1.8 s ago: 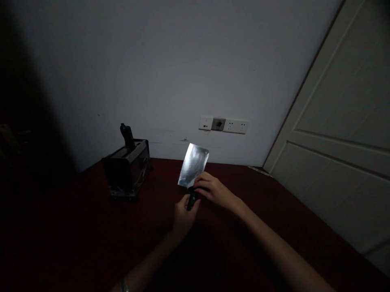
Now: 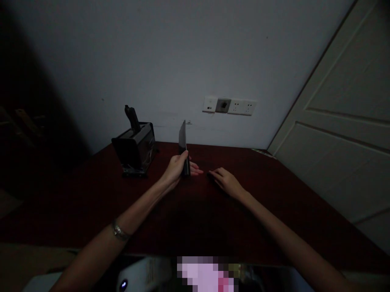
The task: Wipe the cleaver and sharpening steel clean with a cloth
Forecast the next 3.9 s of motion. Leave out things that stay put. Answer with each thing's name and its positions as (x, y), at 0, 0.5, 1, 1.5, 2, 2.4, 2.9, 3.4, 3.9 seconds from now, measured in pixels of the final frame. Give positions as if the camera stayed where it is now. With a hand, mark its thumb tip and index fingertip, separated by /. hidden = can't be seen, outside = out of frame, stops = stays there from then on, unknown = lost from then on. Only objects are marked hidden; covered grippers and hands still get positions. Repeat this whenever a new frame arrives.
black-handled steel cleaver with hole in blade: (183, 144) (187, 144) (190, 148) (196, 133) (194, 142) (182, 140) (110, 78) (99, 88) (105, 99)
black and white cloth: (216, 179) (219, 188) stops
left hand: (189, 152)/(191, 159) (192, 136)/(196, 147) (196, 138)/(198, 146) (192, 117)/(197, 138) (201, 125)/(202, 120) (189, 105)/(190, 102) (96, 8)/(106, 19) (89, 43)/(93, 47) (100, 67)/(103, 69)
right hand: (215, 179)/(209, 174) (216, 165)/(212, 150) (195, 158)/(186, 147) (196, 126)/(195, 115) (195, 108)/(194, 102) (208, 91)/(193, 90) (171, 177)/(174, 169) (171, 182)/(174, 175) (172, 182)/(173, 175)

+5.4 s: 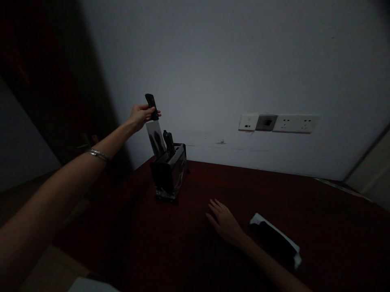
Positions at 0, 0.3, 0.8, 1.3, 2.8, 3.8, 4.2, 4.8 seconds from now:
black-handled steel cleaver with hole in blade: (155, 131) (157, 136) (160, 144) stops
black-handled steel cleaver with plain blade: (170, 144) (170, 144) (170, 144) (170, 144) (170, 144) (168, 146) (167, 143) (164, 135)
left hand: (155, 109)/(156, 109) (158, 118)/(159, 117) (163, 134)/(164, 132) (164, 143)/(165, 139) (147, 185)/(145, 182) (145, 187)/(146, 187) stops
right hand: (208, 215)/(208, 205) (208, 215)/(208, 205) (208, 215)/(208, 205) (209, 215)/(209, 205) (179, 138)/(186, 127) (166, 145)/(171, 143) (165, 137)/(170, 134) (158, 117)/(165, 111)

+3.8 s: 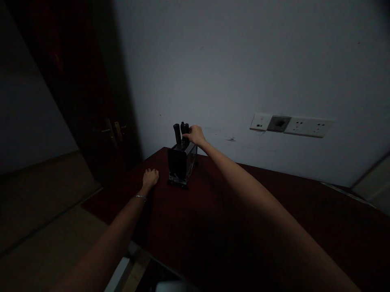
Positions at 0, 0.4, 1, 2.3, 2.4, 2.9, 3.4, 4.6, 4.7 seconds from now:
black-handled steel cleaver with plain blade: (186, 135) (186, 133) (184, 125) (250, 135) (253, 144) (257, 170) (249, 174) (238, 169) (238, 170)
black and white cloth: (277, 226) (277, 226) (277, 226) (277, 226) (277, 226) (277, 226) (277, 226) (270, 217) (268, 216)
left hand: (158, 172)/(159, 173) (159, 172)/(159, 173) (158, 171)/(158, 173) (127, 143)/(135, 137) (148, 137)/(165, 137) (241, 162)/(254, 189) (244, 176)/(251, 189) (228, 175)/(235, 182) (228, 177)/(234, 183)
right hand: (183, 135)/(187, 134) (183, 127)/(187, 126) (181, 108)/(187, 103) (258, 114)/(265, 108) (261, 125)/(267, 117) (263, 178)/(254, 167) (254, 200)/(244, 192) (278, 220)/(268, 209) (275, 225)/(267, 215)

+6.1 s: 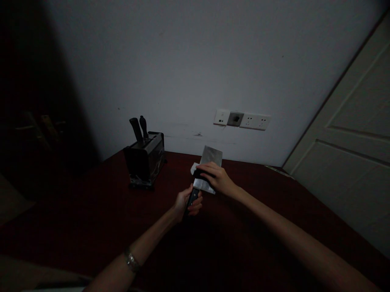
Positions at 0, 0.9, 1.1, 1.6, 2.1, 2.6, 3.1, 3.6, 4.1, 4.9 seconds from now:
black and white cloth: (199, 172) (199, 173) (197, 178) (203, 156) (203, 154) (196, 182) (212, 157) (213, 158) (203, 170) (202, 176)
right hand: (202, 175)/(196, 170) (203, 174)/(197, 170) (201, 182)/(194, 177) (203, 159)/(198, 155) (205, 157)/(200, 152) (203, 186)/(194, 180) (215, 161)/(209, 156) (216, 157)/(211, 153) (207, 171)/(201, 167) (208, 176)/(202, 172)

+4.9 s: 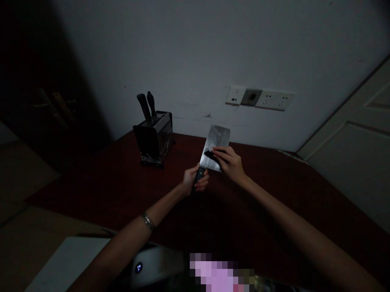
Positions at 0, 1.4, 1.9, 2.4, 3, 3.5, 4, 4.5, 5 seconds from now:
black-handled steel cleaver with plain blade: (214, 152) (218, 150) (221, 158) (215, 152) (219, 153) (219, 151) (218, 150) (218, 150) (220, 143)
black and white cloth: (212, 155) (208, 161) (224, 131) (212, 162) (208, 164) (208, 164) (206, 164) (224, 148) (215, 157)
left hand: (201, 164)/(205, 175) (204, 167)/(208, 178) (207, 169)/(210, 182) (202, 165)/(206, 177) (204, 167)/(208, 177) (204, 166)/(208, 178) (203, 165)/(207, 177) (204, 165)/(212, 175) (215, 175)/(211, 173)
right hand: (218, 155)/(212, 151) (213, 164)/(205, 159) (227, 130)/(222, 125) (219, 165)/(212, 159) (214, 169)/(208, 165) (212, 170)/(207, 167) (209, 167)/(206, 167) (228, 151)/(224, 148) (221, 165)/(212, 160)

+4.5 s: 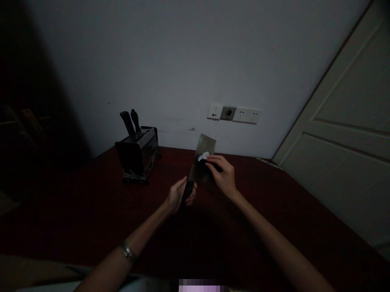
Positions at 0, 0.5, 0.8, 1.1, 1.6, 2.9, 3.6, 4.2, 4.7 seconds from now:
black and white cloth: (205, 161) (197, 170) (194, 177) (209, 148) (198, 161) (185, 166) (183, 176) (195, 143) (206, 143)
left hand: (188, 178)/(197, 188) (199, 188)/(196, 186) (202, 190)/(196, 185) (202, 193)/(194, 189) (201, 192)/(193, 189) (199, 193)/(195, 187) (196, 190)/(192, 183) (198, 191)/(193, 187) (199, 192)/(195, 189)
right hand: (209, 163)/(206, 161) (203, 178)/(195, 173) (199, 186)/(190, 181) (214, 154)/(209, 148) (204, 166)/(198, 161) (190, 171)/(183, 168) (186, 179)/(181, 178) (197, 145)/(193, 144) (209, 143)/(204, 140)

